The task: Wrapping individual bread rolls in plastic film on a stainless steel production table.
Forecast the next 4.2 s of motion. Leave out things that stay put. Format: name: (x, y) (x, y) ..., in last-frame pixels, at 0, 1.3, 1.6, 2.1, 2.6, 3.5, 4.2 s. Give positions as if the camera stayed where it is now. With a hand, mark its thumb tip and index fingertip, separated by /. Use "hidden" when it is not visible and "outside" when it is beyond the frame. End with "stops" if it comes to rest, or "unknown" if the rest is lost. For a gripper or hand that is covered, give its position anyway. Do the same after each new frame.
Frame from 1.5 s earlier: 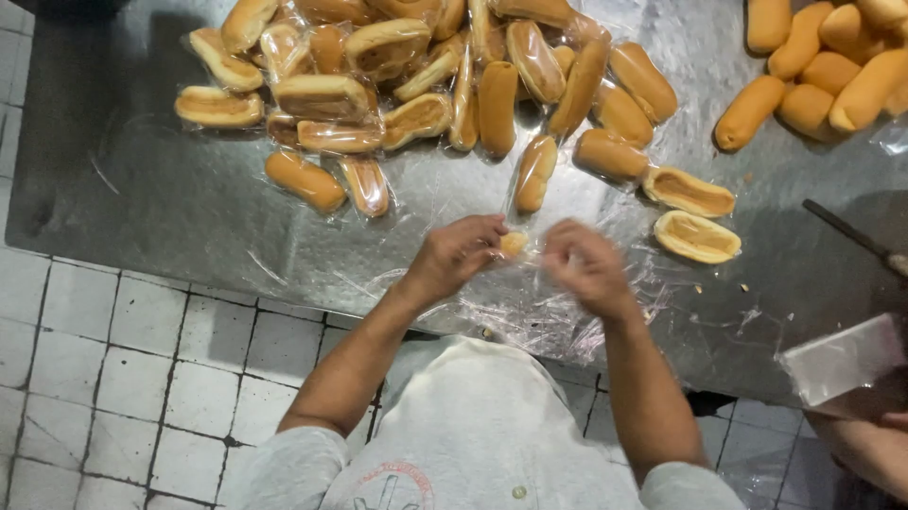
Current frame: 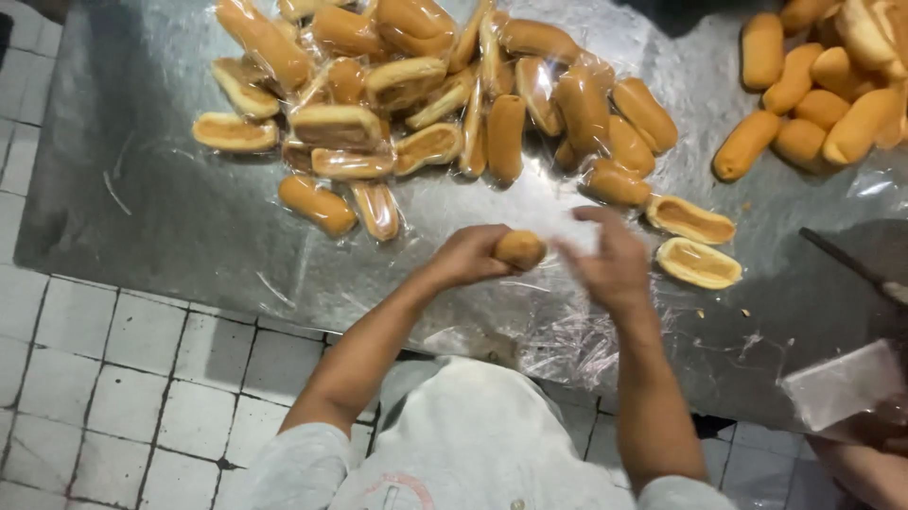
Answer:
bread roll in clear wrapper: (519, 249) (544, 294) (532, 291) (542, 269) (530, 274) (494, 249) (394, 143)
left hand: (516, 278)/(522, 241) (537, 301)/(551, 290) (541, 296)/(534, 287) (525, 277)/(532, 274) (525, 287)/(517, 282) (499, 208)/(497, 211) (370, 191)/(339, 183)
right hand: (551, 242)/(573, 212) (530, 324)/(536, 317) (548, 315)/(551, 279) (541, 300)/(546, 280) (531, 296)/(536, 291) (536, 233)/(537, 228) (579, 212)/(601, 229)

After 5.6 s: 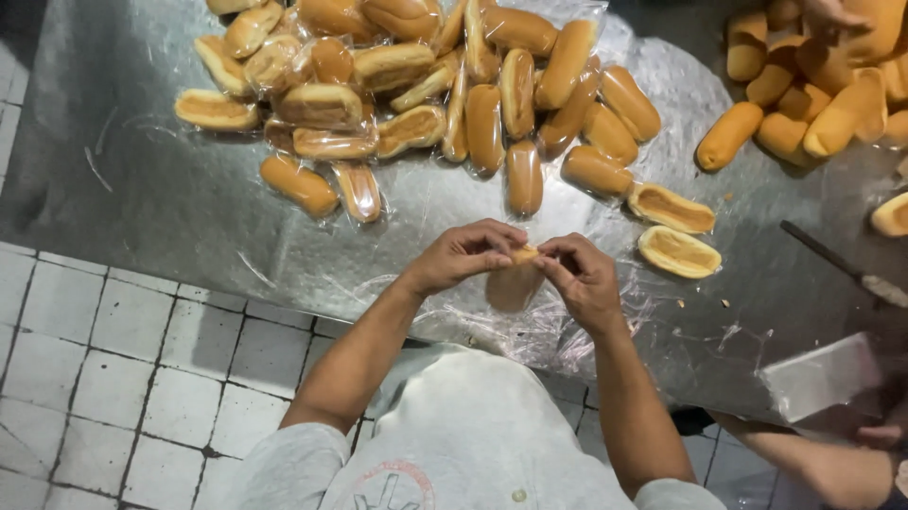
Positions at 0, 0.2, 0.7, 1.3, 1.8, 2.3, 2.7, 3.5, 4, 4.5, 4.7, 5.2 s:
bread roll in clear wrapper: (516, 275) (538, 254) (513, 279) (499, 280) (475, 227) (442, 221) (317, 177) stops
bread roll in clear wrapper: (524, 178) (524, 178) (524, 178) (524, 178) (524, 178) (524, 178) (503, 188) (450, 201) (455, 220) (524, 256) (533, 303) (508, 273)
left hand: (513, 265)/(516, 256) (514, 265)/(516, 257) (504, 268)/(504, 266) (495, 261)/(486, 257) (465, 201)/(462, 199) (434, 239)/(436, 224) (438, 220)/(422, 200) (447, 200)/(447, 186) (447, 217)/(453, 208) (497, 282)/(487, 259) (517, 303)/(541, 261) (502, 271)/(498, 271)
right hand: (534, 261)/(537, 250) (553, 268)/(555, 262) (523, 294)/(529, 285) (612, 290)/(620, 286) (511, 219)/(514, 219) (508, 229)/(517, 238) (503, 213)/(514, 215) (482, 255)/(489, 253) (499, 261)/(505, 247) (536, 269)/(527, 260) (548, 299)/(532, 283) (508, 272)/(509, 264)

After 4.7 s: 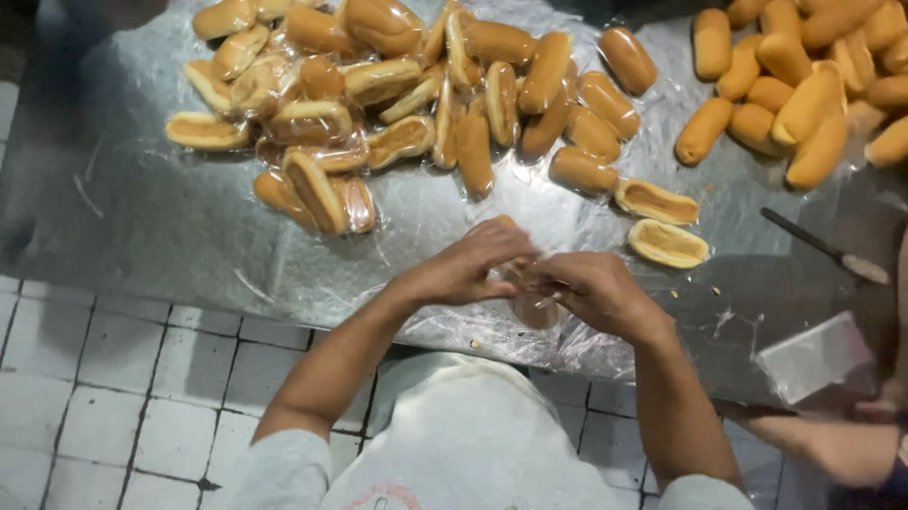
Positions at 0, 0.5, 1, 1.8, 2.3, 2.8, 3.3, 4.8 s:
bread roll in clear wrapper: (533, 295) (508, 266) (478, 246) (476, 234) (429, 227) (442, 225) (400, 211) hidden
left hand: (517, 297)/(538, 253) (501, 266)/(497, 265) (480, 263)/(474, 255) (468, 237)/(463, 233) (427, 190)/(422, 193) (430, 201)/(424, 204) (377, 216)/(362, 217) (504, 254)/(503, 257)
right hand: (548, 290)/(531, 275) (507, 265)/(508, 258) (497, 263)/(507, 260) (612, 229)/(595, 228) (488, 207)/(486, 207) (474, 211)/(472, 216) (507, 263)/(544, 238) (531, 262)/(534, 261)

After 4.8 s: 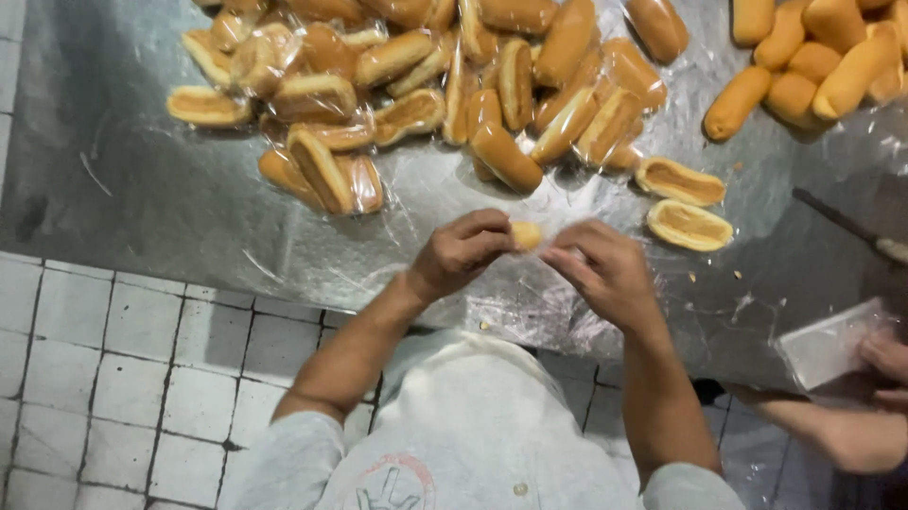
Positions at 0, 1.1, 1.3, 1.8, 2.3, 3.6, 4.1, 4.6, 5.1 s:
bread roll in clear wrapper: (524, 235) (518, 262) (512, 261) (512, 248) (475, 241) (237, 5) stops
bread roll in clear wrapper: (506, 157) (506, 157) (506, 157) (506, 157) (506, 157) (518, 222) (492, 278) (471, 246) (470, 235)
left hand: (515, 242)/(514, 245) (514, 264)/(512, 248) (511, 262)/(509, 253) (519, 208)/(509, 205) (485, 297)/(481, 258) (528, 245)/(529, 247) (503, 266)/(499, 257) (489, 184)/(483, 186) (468, 274)/(479, 246)
right hand: (543, 251)/(547, 249) (512, 277)/(517, 266) (506, 275)/(518, 275) (534, 248)/(530, 234) (490, 270)/(494, 265) (554, 256)/(556, 249) (538, 275)/(543, 276) (521, 202)/(521, 203) (494, 252)/(491, 254)

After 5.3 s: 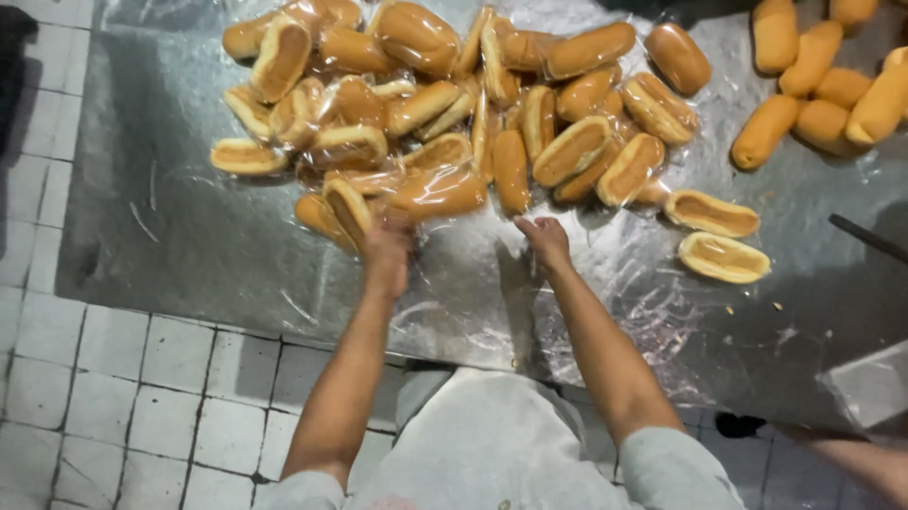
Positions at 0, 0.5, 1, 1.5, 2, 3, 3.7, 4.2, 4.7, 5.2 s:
bread roll in clear wrapper: (437, 193) (299, 78) stops
bread roll in clear wrapper: (511, 170) (472, 245) (560, 296) (609, 326) (578, 307) (524, 276) (533, 268) (548, 270) (547, 255) (520, 264)
left hand: (399, 220)/(394, 206) (484, 242)/(478, 232) (544, 277)/(544, 262) (569, 314)/(565, 299) (565, 303)/(551, 307) (518, 236)/(513, 228) (530, 240)/(531, 236) (532, 235)/(534, 230) (530, 202)/(525, 202) (508, 288)/(508, 266)
right hand: (514, 217)/(536, 221) (489, 277)/(495, 275) (573, 292)/(571, 287) (615, 310)/(614, 308) (564, 317)/(566, 310) (559, 252)/(560, 248) (544, 269)/(548, 270) (573, 259)/(573, 252) (587, 216)/(584, 216) (555, 269)/(553, 267)

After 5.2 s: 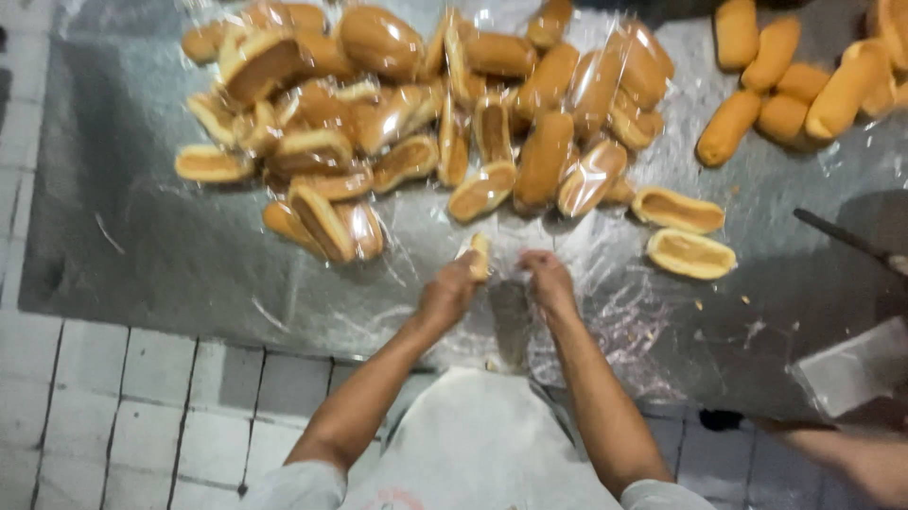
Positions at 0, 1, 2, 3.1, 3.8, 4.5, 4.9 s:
bread roll in clear wrapper: (478, 256) (305, 65) stops
bread roll in clear wrapper: (543, 160) (517, 286) (537, 255) (542, 280) (501, 278) (232, 55) (232, 55)
bread roll in clear wrapper: hidden (554, 188) (554, 188) (554, 188) (554, 188) (544, 190) (567, 242)
left hand: (478, 280)/(477, 258) (522, 304)/(541, 239) (515, 246)/(521, 237) (550, 247)/(539, 242) (508, 339)/(505, 294) (564, 223)/(527, 169) (541, 204)/(538, 211)
right hand: (524, 260)/(523, 258) (551, 278)/(550, 276) (557, 255)/(558, 252) (614, 278)/(623, 246) (508, 304)/(510, 305) (629, 460)/(650, 480) (539, 314)/(590, 283)

